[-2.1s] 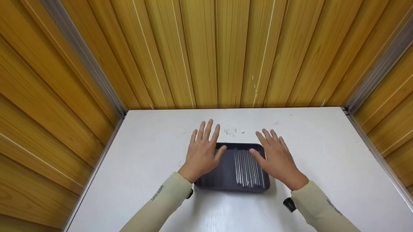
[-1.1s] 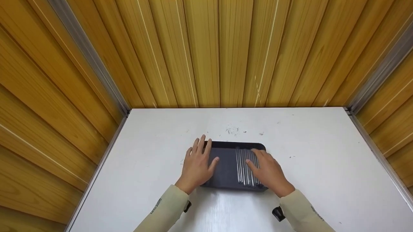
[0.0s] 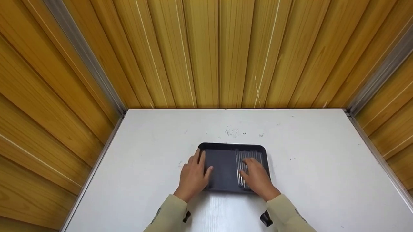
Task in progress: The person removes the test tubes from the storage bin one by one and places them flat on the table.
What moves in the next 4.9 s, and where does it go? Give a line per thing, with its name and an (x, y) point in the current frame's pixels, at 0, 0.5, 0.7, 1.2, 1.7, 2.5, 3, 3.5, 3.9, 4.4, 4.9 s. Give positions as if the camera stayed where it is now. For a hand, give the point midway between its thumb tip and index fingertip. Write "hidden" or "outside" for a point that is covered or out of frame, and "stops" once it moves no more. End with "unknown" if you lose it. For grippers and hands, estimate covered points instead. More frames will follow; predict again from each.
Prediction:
clear glass test tube: (239, 168) (239, 168) (239, 168) (239, 168) (239, 168) (233, 167) (233, 167) (234, 167) (237, 166) (242, 164) (253, 162)
left hand: (211, 161) (207, 163) (206, 164) (203, 169) (201, 168) (200, 170) (203, 170) (205, 170) (206, 168) (210, 170) (211, 171)
right hand: (244, 168) (240, 169) (239, 169) (238, 170) (236, 172) (234, 174) (234, 174) (236, 173) (239, 172) (244, 170) (253, 167)

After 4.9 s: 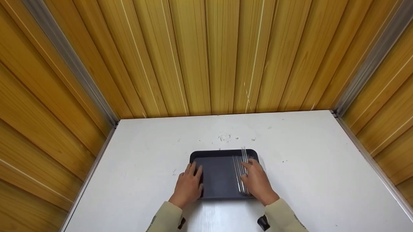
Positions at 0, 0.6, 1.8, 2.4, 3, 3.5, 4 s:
clear glass test tube: (247, 166) (259, 168) (268, 174) stops
right hand: (246, 171) (259, 171) (270, 175) (270, 179) (266, 171) (252, 169) (244, 172)

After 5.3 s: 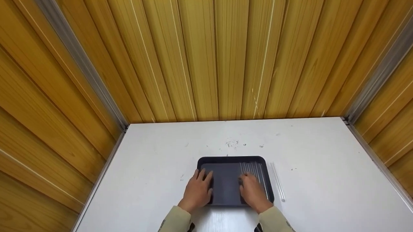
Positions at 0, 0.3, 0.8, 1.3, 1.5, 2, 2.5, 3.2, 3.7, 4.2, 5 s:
clear glass test tube: (244, 181) (244, 181) (242, 180) (241, 181) (241, 181) (246, 179) (253, 176) (265, 174) (272, 174) (278, 179) (281, 181)
right hand: (244, 184) (243, 184) (243, 186) (241, 187) (241, 187) (245, 183) (250, 178) (263, 175) (273, 174) (278, 178) (286, 181)

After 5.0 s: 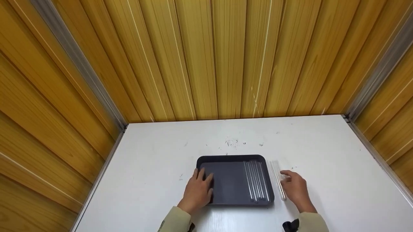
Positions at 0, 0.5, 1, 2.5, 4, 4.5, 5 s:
right hand: (286, 179) (282, 178) (271, 172) (247, 180) (244, 181) (246, 179) (251, 178)

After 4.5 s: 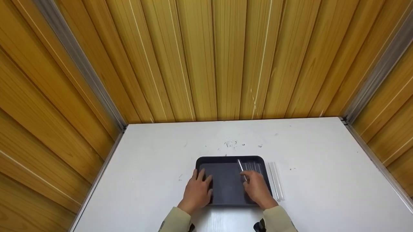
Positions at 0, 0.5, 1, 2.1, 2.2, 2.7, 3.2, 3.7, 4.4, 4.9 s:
clear glass test tube: (246, 179) (248, 178) (258, 176) (274, 178) (275, 179) (283, 180) stops
right hand: (245, 180) (250, 178) (259, 175) (275, 177) (276, 178) (283, 180) (286, 181) (285, 179) (271, 172) (259, 174)

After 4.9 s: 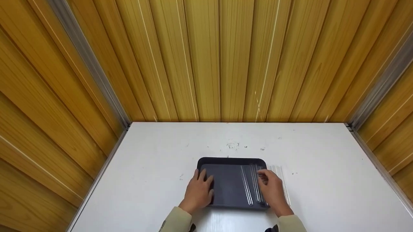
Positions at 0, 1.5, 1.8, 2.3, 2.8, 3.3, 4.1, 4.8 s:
clear glass test tube: (247, 185) (244, 184) (245, 184) (253, 181) (266, 176) (275, 178) (284, 180) (289, 185)
right hand: (261, 177) (244, 187) (244, 185) (254, 180) (269, 172) (278, 175) (287, 178) (292, 182)

